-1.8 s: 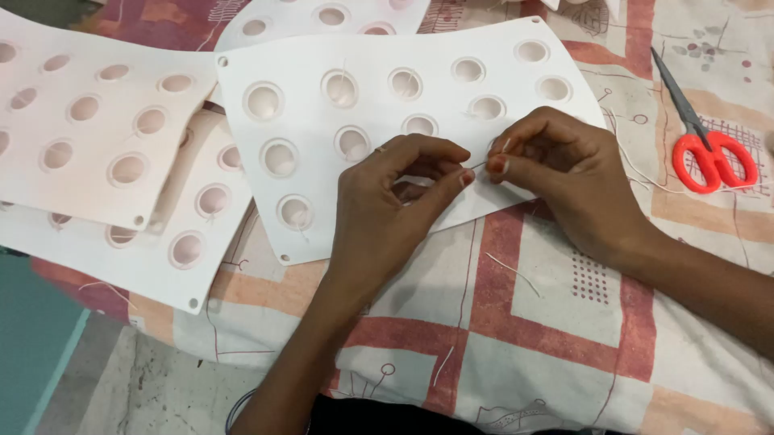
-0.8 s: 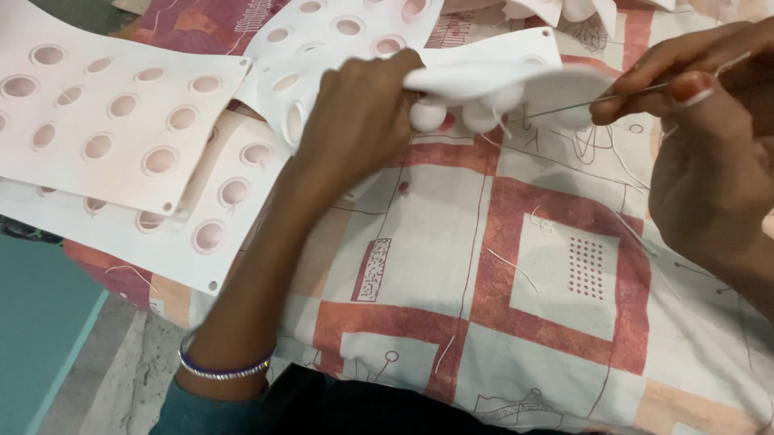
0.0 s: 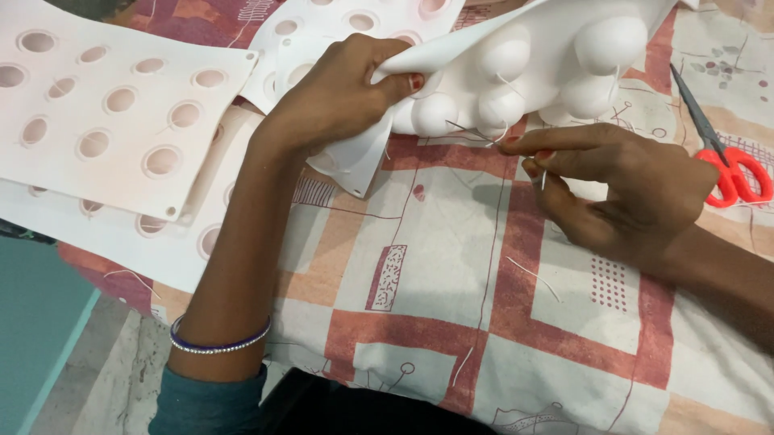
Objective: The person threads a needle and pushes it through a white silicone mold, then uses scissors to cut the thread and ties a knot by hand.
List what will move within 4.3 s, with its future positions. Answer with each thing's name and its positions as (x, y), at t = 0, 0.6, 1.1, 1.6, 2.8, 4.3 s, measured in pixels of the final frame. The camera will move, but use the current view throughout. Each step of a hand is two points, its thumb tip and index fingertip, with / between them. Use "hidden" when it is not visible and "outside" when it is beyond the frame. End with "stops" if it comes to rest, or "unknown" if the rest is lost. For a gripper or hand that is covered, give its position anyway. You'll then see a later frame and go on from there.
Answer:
white silicone mold: (472, 75) (479, 87) (457, 132) (456, 162) (473, 171) (458, 178)
long metal needle: (478, 134) (458, 141) (425, 112) (438, 144) (507, 149) (548, 126)
left hand: (410, 83)/(425, 67) (418, 97)/(424, 71) (413, 70)/(426, 71) (434, 135)/(447, 76) (477, 214)/(476, 147) (425, 158)/(426, 156)
right hand: (544, 176)/(539, 176) (472, 171)/(495, 178) (484, 193)/(492, 199) outside/(521, 396) (546, 135)/(544, 130) (609, 92)/(617, 79)

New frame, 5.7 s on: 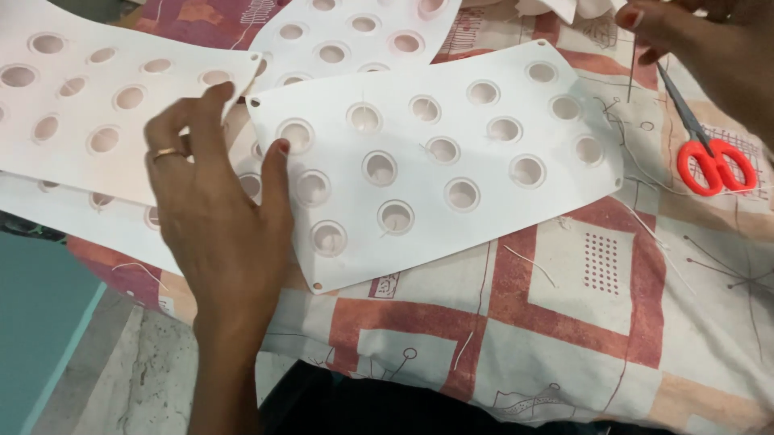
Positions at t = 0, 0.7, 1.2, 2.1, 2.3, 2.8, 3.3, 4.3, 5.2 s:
long metal needle: (633, 66) (526, 100) hidden hidden hidden (464, 103) (469, 96) (471, 116) (471, 112)
short white thread piece: (532, 265) (532, 265) (532, 265) (522, 226) (545, 223) (520, 116) (507, 108) (509, 130) (517, 121)
left hand: (270, 156)/(211, 93) (515, 130)/(523, 121) (473, 84)/(483, 107) (493, 128)/(503, 129) (486, 130)/(499, 127) (460, 110)/(482, 119) (461, 112)/(473, 104) (471, 126)/(466, 118) (467, 126)/(464, 120)
right hand: (633, 13)/(630, 17) (549, 82)/(529, 118) (673, 232)/(686, 224) (528, 263)/(524, 236) (555, 237)/(548, 228) (512, 98)/(496, 119) (501, 102)/(484, 101) (492, 116)/(479, 115) (499, 109)/(489, 113)

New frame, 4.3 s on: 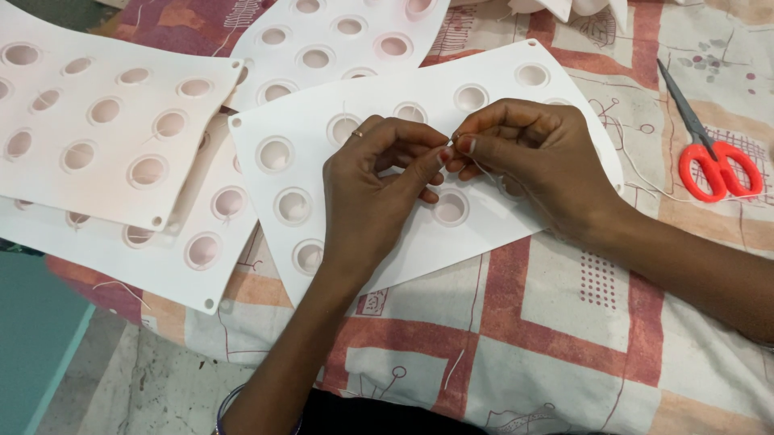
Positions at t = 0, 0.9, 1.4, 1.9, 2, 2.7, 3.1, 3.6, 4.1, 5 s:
white silicone mold: (438, 175) (438, 175) (438, 175) (438, 175) (438, 175) (438, 175) (438, 175) (438, 175) (438, 175) (446, 190)
long metal needle: (449, 143) (450, 139) (451, 142) (449, 145) (448, 146) (449, 146) (450, 147) (448, 147) (451, 153) (548, 151)
short white thread piece: (481, 167) (487, 161) (496, 169) (467, 161) (469, 164) (469, 168) (469, 169) (468, 166) (456, 153) (693, 96)
left hand: (449, 153)/(444, 145) (445, 153)/(443, 146) (446, 156)/(444, 148) (445, 155)/(445, 148) (446, 157)/(444, 149) (446, 158)/(446, 151) (447, 159)/(445, 152) (446, 160)/(444, 150) (446, 164)/(445, 154) (448, 245)/(459, 208)
right hand: (471, 142)/(459, 139) (477, 136)/(468, 140) (492, 128)/(473, 149) (469, 149)/(458, 136) (469, 147)/(461, 140) (471, 145)/(456, 140) (469, 146)/(456, 139) (468, 148)/(458, 137) (475, 137)/(462, 139) (649, 84)/(639, 97)

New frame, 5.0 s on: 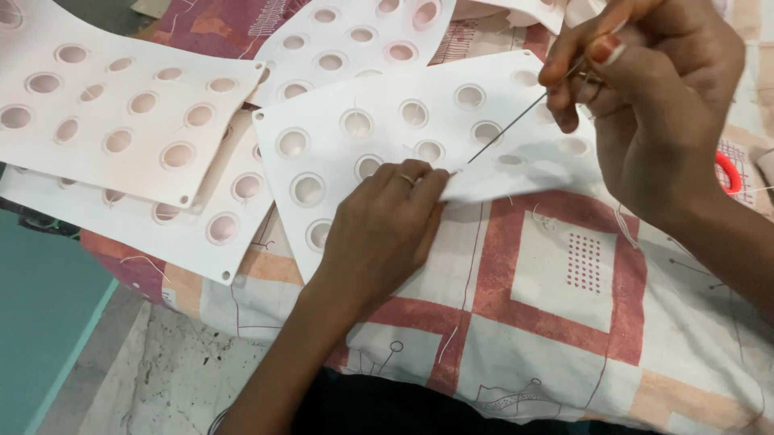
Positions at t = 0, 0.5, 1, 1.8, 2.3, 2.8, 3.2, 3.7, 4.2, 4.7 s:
white silicone mold: (429, 151) (437, 123) (428, 122) (436, 125) (439, 126) (429, 142) (429, 142) (429, 142) (429, 142) (427, 135)
long metal needle: (522, 115) (456, 156) (439, 157) (416, 120) (415, 123) (433, 159) (453, 126) (523, 66) stops
short white thread piece: (614, 30) (514, 170) (487, 190) hidden hidden hidden hidden hidden hidden hidden
left hand: (436, 210)/(445, 173) (404, 132)/(404, 125) (401, 133)/(402, 128) (348, 94)/(388, 123) (411, 140)/(420, 130) (434, 146)/(430, 138) (446, 139)/(441, 126) (423, 156)/(425, 132) (440, 182)/(444, 167) (434, 176)/(439, 171)
right hand: (610, 46)/(601, 59) (507, 160)/(510, 142) (489, 184)/(488, 187) (452, 197)/(459, 195) (450, 200)/(455, 201) (440, 197)/(456, 152) (458, 179)/(454, 152) (493, 121)/(484, 118) (492, 123)/(485, 124) (489, 123)/(480, 126)

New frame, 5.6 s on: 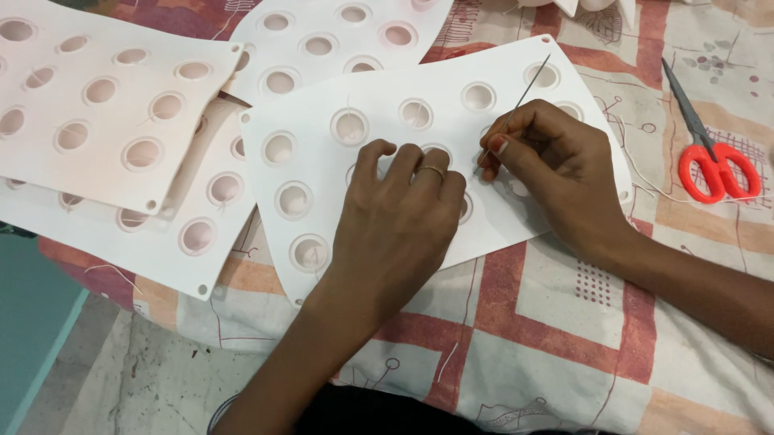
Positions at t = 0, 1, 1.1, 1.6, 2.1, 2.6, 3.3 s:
white silicone mold: (433, 155) (434, 168) (432, 170) (429, 178) (93, 85) (80, 69) (80, 69)
white silicone mold with pink stains: (346, 24) (346, 24) (346, 24) (346, 24) (346, 24) (346, 24) (381, 26)
long metal needle: (528, 88) (577, 79) (561, 92) (560, 89) (539, 94) (515, 99) hidden
left hand: (453, 195)/(440, 195) (297, 181)/(245, 136) (288, 172)/(224, 121) (262, 178)/(243, 147) (64, 98)/outside (289, 167)/(266, 80) (412, 133)/(409, 89)
right hand: (497, 144)/(489, 146) (598, 56)/(579, 67) (578, 77)/(564, 96) (588, 78)/(577, 86) outside (553, 83)/(542, 104) (636, 116)/(633, 128)

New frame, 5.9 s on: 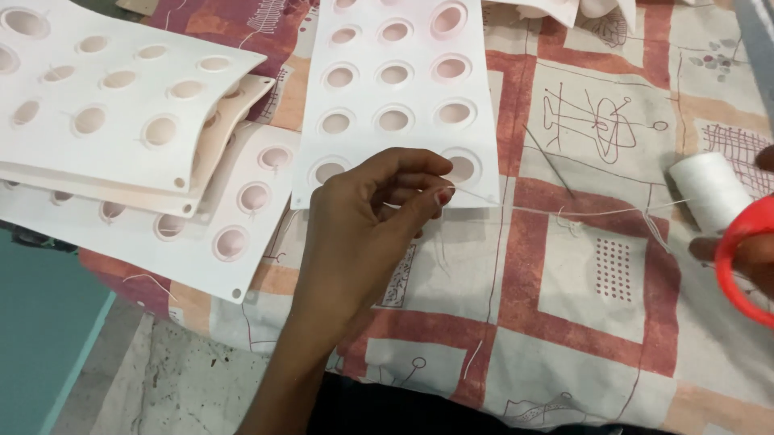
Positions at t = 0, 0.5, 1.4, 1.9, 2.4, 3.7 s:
red-handled scissors: hidden (643, 251) (602, 319) (582, 290) (586, 275) (561, 245)
long white thread strand: (532, 210) (529, 209) (516, 205) (525, 226) (517, 208) (524, 224)
left hand: (448, 190)/(452, 169) (433, 187)/(437, 164) (442, 187)/(422, 152) (454, 206)/(442, 182) (462, 210)/(425, 152) (462, 196)/(491, 192)

